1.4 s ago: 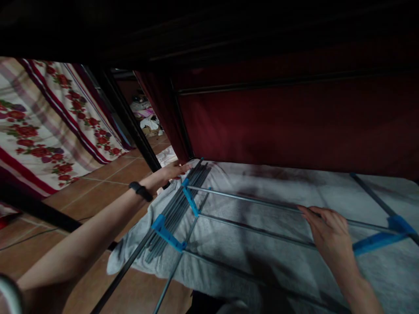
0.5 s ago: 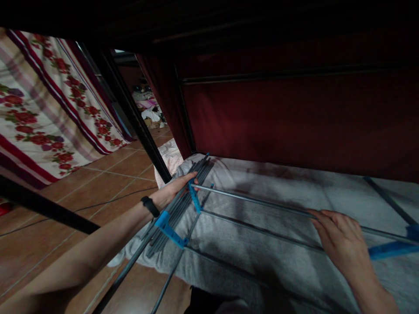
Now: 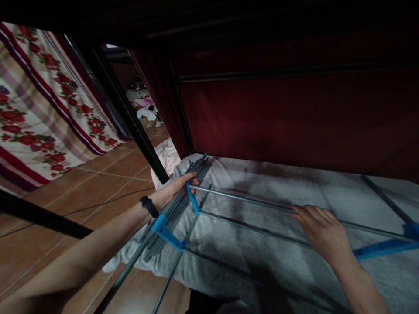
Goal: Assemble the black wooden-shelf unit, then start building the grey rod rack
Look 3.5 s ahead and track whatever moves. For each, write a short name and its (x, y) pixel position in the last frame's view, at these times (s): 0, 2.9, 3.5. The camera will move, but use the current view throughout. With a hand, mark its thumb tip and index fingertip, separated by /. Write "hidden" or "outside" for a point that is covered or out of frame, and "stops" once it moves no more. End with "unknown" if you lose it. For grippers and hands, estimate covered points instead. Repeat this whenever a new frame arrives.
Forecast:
grey rod rack frame with blue brackets: (255, 244) (279, 237) (283, 235)
grey metal rod: (278, 206) (266, 207) (271, 202)
left hand: (196, 175)/(196, 184) (250, 207)/(254, 195) (282, 209)/(270, 205)
right hand: (294, 217)/(291, 208) outside/(395, 230) outside/(383, 226)

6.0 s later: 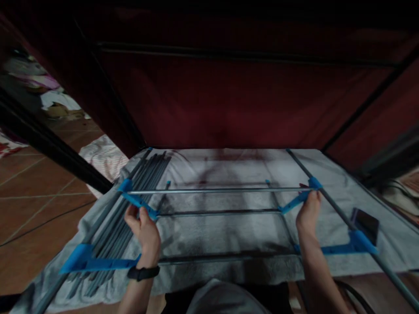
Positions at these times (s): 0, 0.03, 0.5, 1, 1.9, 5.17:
grey rod rack frame with blue brackets: (221, 214) (217, 213) (217, 213) (218, 213) (223, 202) (224, 211)
grey metal rod: (220, 190) (216, 190) (217, 188) (215, 189) (218, 175) (231, 175)
left hand: (143, 210)/(135, 206) (145, 208)/(139, 205) (155, 206)/(153, 205) (160, 211)/(156, 212) (168, 198)/(165, 197) unknown

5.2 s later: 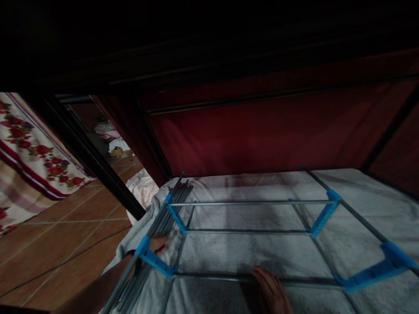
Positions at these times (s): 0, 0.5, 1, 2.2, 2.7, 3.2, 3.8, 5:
grey rod rack frame with blue brackets: (245, 244) (246, 245) (251, 246) (245, 235) stops
grey metal rod: hidden hidden (238, 195) (249, 277) (246, 284) (241, 275) (251, 266) (241, 250)
right hand: (265, 291)/(252, 273) (265, 289)/(254, 272) (272, 288)/(260, 271) unknown

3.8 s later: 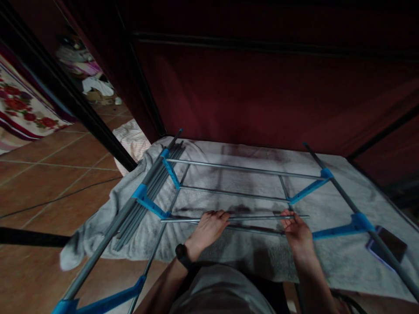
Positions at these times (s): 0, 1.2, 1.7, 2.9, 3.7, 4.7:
grey metal rod: (234, 218) (228, 206) (221, 195) (228, 188) stops
left hand: (227, 224)/(228, 222) (220, 208)/(222, 206) (216, 197)/(216, 194) (222, 188)/(222, 186) stops
right hand: (291, 215)/(293, 214) (283, 212)/(286, 211) (279, 196)/(281, 195) (284, 191)/(285, 189) (296, 202)/(303, 195) (289, 203)/(301, 196)

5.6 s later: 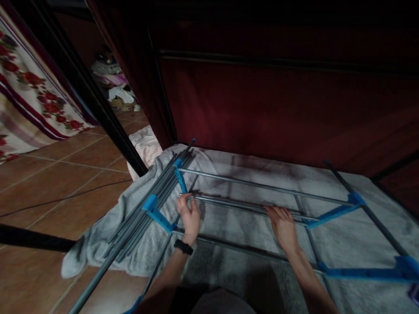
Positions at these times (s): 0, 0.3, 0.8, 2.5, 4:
left hand: (193, 199)/(192, 196) (175, 191)/(179, 191) (173, 184)/(183, 186) (181, 182)/(182, 185) (181, 181)/(185, 186)
right hand: (273, 217)/(265, 207) (273, 217)/(265, 208) (272, 216)/(265, 208) (236, 205)/(234, 204) (232, 205)/(231, 204)

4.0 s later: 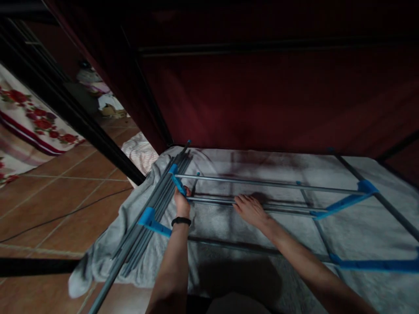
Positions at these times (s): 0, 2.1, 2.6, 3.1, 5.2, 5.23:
grey metal rod: (249, 205) (242, 200) (242, 201) (243, 200) (245, 204) (245, 204)
right hand: (234, 205)/(233, 203) (186, 199)/(188, 196) (186, 199)/(187, 196) (189, 200)/(187, 193) (208, 187)/(201, 177) (209, 184)/(203, 174)

